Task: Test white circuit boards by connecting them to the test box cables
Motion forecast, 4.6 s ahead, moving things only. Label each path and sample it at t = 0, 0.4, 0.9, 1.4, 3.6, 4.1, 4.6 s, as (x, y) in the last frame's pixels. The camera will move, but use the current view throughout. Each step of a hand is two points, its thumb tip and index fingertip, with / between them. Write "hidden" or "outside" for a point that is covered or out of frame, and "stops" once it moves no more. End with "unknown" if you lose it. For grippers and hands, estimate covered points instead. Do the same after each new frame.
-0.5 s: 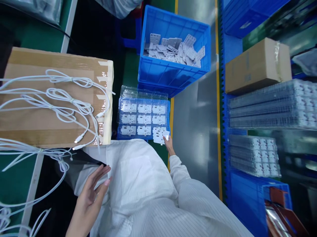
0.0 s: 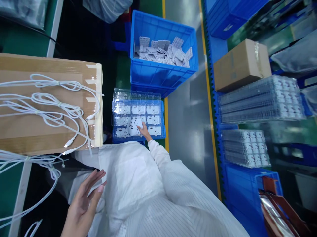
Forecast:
white circuit board: (137, 126) (136, 126) (139, 137) (139, 137) hidden (148, 112) (150, 112)
clear plastic tray: (137, 113) (136, 113) (139, 119) stops
left hand: (102, 186)/(98, 171) (103, 185)/(99, 170) (105, 184)/(101, 170) (105, 185)/(101, 170) (101, 180)/(98, 167) (102, 182)/(99, 169) (107, 180)/(103, 166)
right hand: (136, 125)/(139, 121) (136, 125)/(139, 121) (140, 136)/(141, 132) (142, 137)/(142, 135) unknown

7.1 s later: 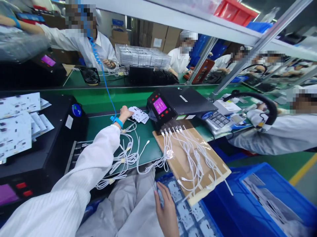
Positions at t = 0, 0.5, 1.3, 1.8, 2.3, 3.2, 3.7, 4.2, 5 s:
white circuit board: (136, 113) (136, 113) (133, 128) (137, 130) (134, 130) (133, 130) (137, 132) (143, 137) (141, 139)
white test cable: (140, 155) (140, 155) (150, 150) (145, 150) (144, 150) (144, 148) (139, 154) (142, 155) hidden
left hand: (134, 107)/(130, 107) (134, 108)/(134, 110) (131, 131)/(129, 126) (138, 132)/(133, 128) (134, 132)/(129, 128) (135, 134)/(126, 127) (138, 136)/(132, 129) (142, 143)/(138, 137) (140, 144)/(137, 139)
right hand: (156, 193)/(155, 184) (147, 158)/(146, 157) (150, 146)/(147, 146) (146, 149)/(142, 151) (144, 150)/(140, 152) (145, 148)/(141, 148) (159, 140)/(155, 133) (155, 136)/(153, 134) (154, 134)/(152, 134)

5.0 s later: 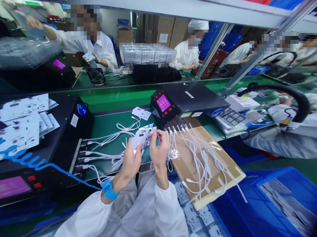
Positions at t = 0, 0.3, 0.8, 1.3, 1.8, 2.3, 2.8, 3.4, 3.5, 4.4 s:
white circuit board: (143, 137) (142, 137) (143, 135) (150, 134) (150, 137) (142, 135) (145, 132) (146, 132) (147, 132) (157, 136)
white circuit board: hidden hidden hidden (140, 136) (136, 132) (139, 124) (142, 122) (144, 122) (144, 121) (132, 131)
left hand: (141, 142)/(139, 137) (142, 143)/(141, 138) (143, 137)/(141, 131) (143, 133)/(145, 134) (137, 133)/(133, 132) (135, 126)/(133, 128) (138, 124)/(137, 123) (139, 122)/(137, 122) (139, 121)/(136, 121) (127, 137)/(131, 132)
right hand: (155, 133)/(153, 133) (155, 133)/(152, 133) (153, 130)/(150, 128) (159, 129)/(157, 130) (162, 133)/(160, 133) (152, 134)/(151, 135) (153, 134)/(152, 134) (154, 132)/(151, 132) (156, 133)/(154, 132) (158, 139)/(157, 136)

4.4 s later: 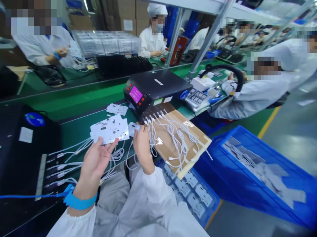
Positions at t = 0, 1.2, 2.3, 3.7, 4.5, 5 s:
white circuit board: (107, 130) (146, 133) (145, 132) (154, 139) stops
white circuit board: (118, 130) (136, 135) (138, 133) hidden hidden (154, 134)
left hand: (103, 138)/(106, 132) (148, 139)/(140, 131) (151, 139)/(141, 131) unknown
right hand: (138, 131)/(137, 128) (168, 151)/(164, 148) (164, 148)/(160, 145) (164, 136)/(162, 136) (165, 136)/(162, 136) (165, 134)/(163, 133)

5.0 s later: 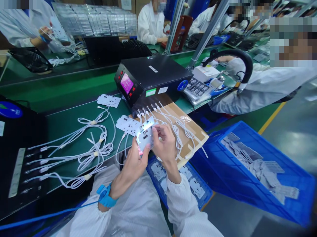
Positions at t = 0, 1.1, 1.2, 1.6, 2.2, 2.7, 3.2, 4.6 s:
white circuit board: (146, 135) (159, 144) (152, 145) (152, 148) hidden hidden hidden hidden
white circuit board: (144, 128) (131, 127) (122, 127) (135, 136) (158, 145) (159, 145) (159, 144) (157, 148)
white test cable: hidden hidden hidden hidden (176, 169) (175, 157) (174, 155) hidden
left hand: (148, 143)/(144, 133) (128, 133)/(127, 124) (119, 134)/(117, 124) (132, 143)/(128, 132) (160, 149)/(152, 140) (160, 151)/(148, 137) (159, 149)/(148, 137) (164, 159)/(159, 145)
right hand: (155, 129)/(153, 128) (162, 131)/(161, 131) (157, 134)/(155, 134) (163, 147)/(156, 140) (183, 172)/(176, 168) (179, 161)/(176, 159) (180, 160)/(176, 157) (168, 145)/(163, 142)

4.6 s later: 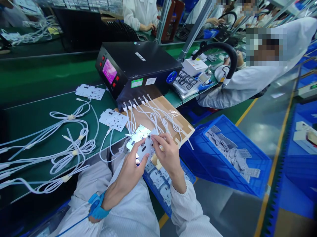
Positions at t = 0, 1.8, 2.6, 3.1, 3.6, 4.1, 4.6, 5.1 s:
white circuit board: (143, 143) (157, 152) stops
white circuit board: (90, 92) hidden (138, 122) (140, 123) (141, 123) (142, 124) (146, 124) (150, 129)
white test cable: hidden (180, 144) (160, 133) (159, 132) (160, 131) (160, 134) (164, 133) (169, 139)
right hand: (155, 140)/(150, 137) (180, 151)/(176, 150) (163, 138)/(162, 136) (163, 136)/(161, 135) (164, 136)/(161, 135) (164, 137)/(162, 136) (180, 145)/(188, 135) (196, 136)/(194, 132)

